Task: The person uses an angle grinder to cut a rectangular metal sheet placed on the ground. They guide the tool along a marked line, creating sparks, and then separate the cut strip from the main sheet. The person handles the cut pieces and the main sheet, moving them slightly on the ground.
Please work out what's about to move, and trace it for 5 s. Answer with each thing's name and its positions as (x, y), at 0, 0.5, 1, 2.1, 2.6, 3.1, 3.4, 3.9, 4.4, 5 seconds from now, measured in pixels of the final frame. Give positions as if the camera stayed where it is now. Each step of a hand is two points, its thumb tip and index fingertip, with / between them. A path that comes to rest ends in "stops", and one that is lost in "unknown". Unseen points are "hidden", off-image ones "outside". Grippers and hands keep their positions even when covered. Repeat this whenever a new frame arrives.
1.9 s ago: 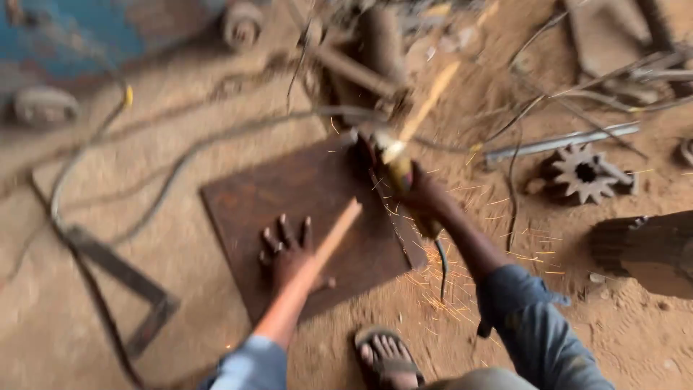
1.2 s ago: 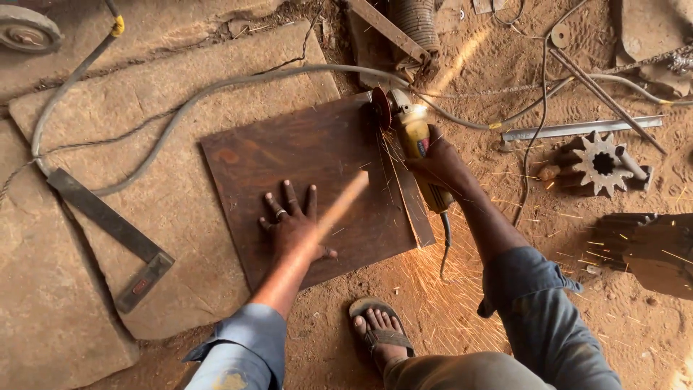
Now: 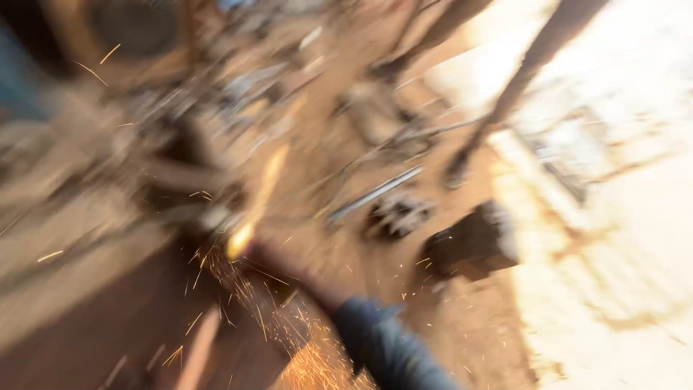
yellow angle grinder: (236, 233) (235, 243) (277, 247) (429, 345) (431, 345) (434, 329) (414, 339) (390, 356) (371, 357) (358, 359)
narrow rusty metal strip: (250, 299) (250, 299) (250, 299) (243, 280) (234, 280) (290, 271) outside outside outside outside
right hand: (220, 288)/(235, 236) (221, 277)/(237, 229) (273, 271)/(278, 231) (431, 369)/(430, 326) (432, 370)/(432, 328) (435, 353)/(435, 313) (418, 366)/(410, 320) (393, 385)/(385, 329) (375, 388)/(365, 331) (364, 389)/(355, 330)

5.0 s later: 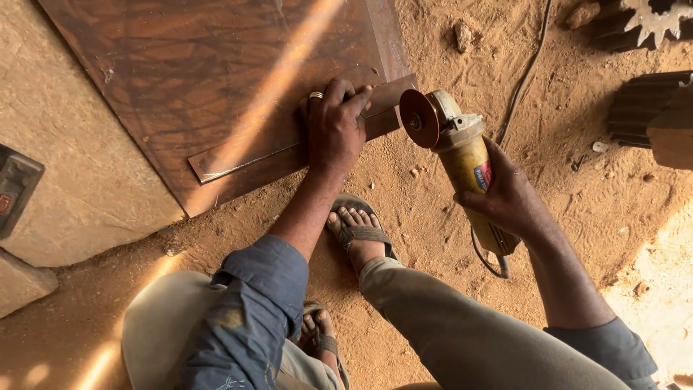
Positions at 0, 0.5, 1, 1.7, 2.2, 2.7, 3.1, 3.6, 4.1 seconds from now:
yellow angle grinder: (468, 169) (465, 167) (461, 160) (487, 147) (492, 178) (476, 172) (470, 169) (460, 167) (461, 164)
left hand: (362, 104)/(369, 95) (366, 105)/(370, 98) (367, 111)/(372, 97) (364, 110)/(365, 94) (266, 185)/(226, 137) (265, 178)/(244, 145) (280, 178)/(269, 131) (275, 177)/(264, 132) (278, 177)/(259, 127)
right hand: (457, 198)/(482, 139) (456, 197)/(480, 137) (452, 188)/(479, 127) (471, 178)/(502, 112) (480, 209)/(506, 148) (462, 204)/(491, 141) (459, 200)/(487, 136) (452, 197)/(479, 133) (451, 195)/(479, 130)

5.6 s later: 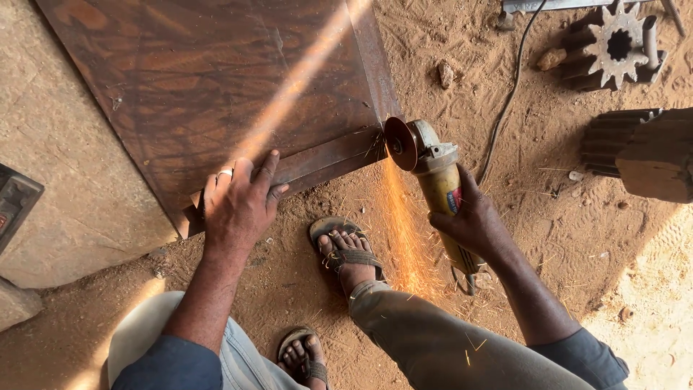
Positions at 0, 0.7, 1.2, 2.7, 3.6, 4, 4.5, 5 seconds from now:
yellow angle grinder: (440, 193) (439, 191) (438, 188) (463, 203) (450, 204) (447, 202) (443, 192) (440, 182)
narrow rusty metal strip: (297, 165) (296, 164) (294, 165) (314, 158) (313, 161) stops
left hand: (283, 190)/(274, 150) (280, 194)/(274, 152) (278, 192)/(273, 149) (304, 191)/(306, 152) (305, 193)/(302, 155) (300, 188)/(304, 149) (293, 187)/(301, 153) (290, 186)/(302, 151)
right hand: (434, 218)/(458, 163) (434, 216)/(457, 160) (432, 214)/(455, 160) (453, 230)/(477, 176) (442, 231)/(462, 177) (438, 227)/(460, 172) (437, 219)/(459, 164) (433, 207)/(456, 152)

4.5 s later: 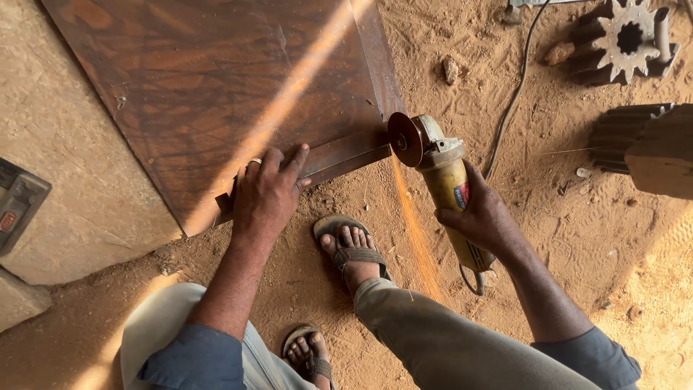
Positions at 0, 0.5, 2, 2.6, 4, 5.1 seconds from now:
yellow angle grinder: (446, 188) (444, 179) (447, 196) (445, 191) (489, 190) (454, 207)
narrow rusty metal strip: (314, 163) (314, 160) (314, 163) (314, 162) (314, 163) (336, 151)
left hand: (299, 183)/(306, 149) (295, 182)/(307, 147) (296, 185)/(307, 144) (297, 183)/(308, 143) (314, 187)/(309, 148) (332, 179)/(327, 146)
right hand: (440, 216)/(463, 161) (436, 204)/(460, 149) (442, 223)/(463, 170) (440, 218)/(461, 164) (474, 213)/(501, 169) (445, 234)/(468, 180)

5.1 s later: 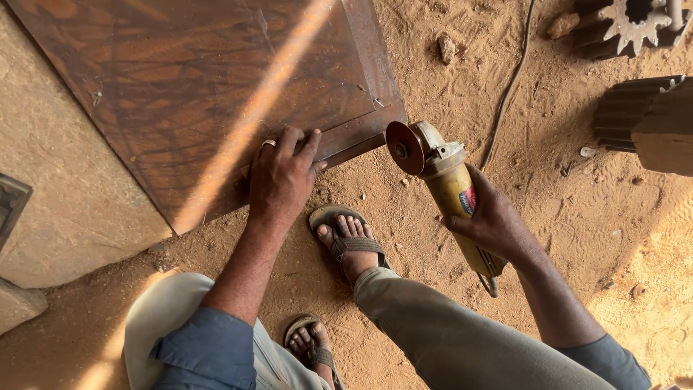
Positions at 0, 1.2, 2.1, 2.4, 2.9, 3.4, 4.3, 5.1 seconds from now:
yellow angle grinder: (452, 195) (445, 176) (444, 171) (447, 181) (445, 180) (444, 179) (443, 174) (439, 172)
right hand: (442, 223)/(466, 166) (439, 206)/(461, 147) (439, 199)/(455, 141) (439, 207)/(457, 151) (440, 208)/(460, 151) (441, 207)/(459, 151) (438, 204)/(456, 148) (435, 200)/(453, 146)

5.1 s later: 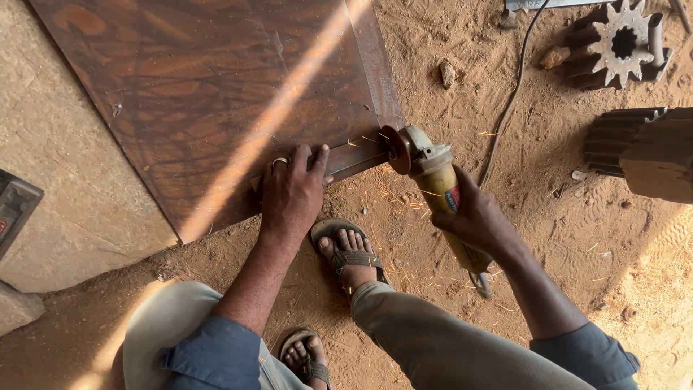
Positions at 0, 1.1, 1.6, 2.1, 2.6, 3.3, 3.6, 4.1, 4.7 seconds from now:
yellow angle grinder: (439, 192) (463, 207) (451, 204) (448, 203) (449, 201) (448, 199) stops
narrow rusty metal strip: (330, 158) (350, 154) stops
left hand: (325, 175)/(324, 147) (352, 174)/(347, 144) (354, 173)/(348, 142) (357, 171)/(348, 143) (358, 171)/(348, 144) (358, 171)/(349, 143) (355, 169)/(349, 141) stops
right hand: (434, 219)/(452, 167) (455, 234)/(476, 180) (447, 233)/(467, 179) (443, 231)/(461, 175) (439, 229)/(459, 171) (440, 227)/(458, 171) (441, 224)/(461, 169) stops

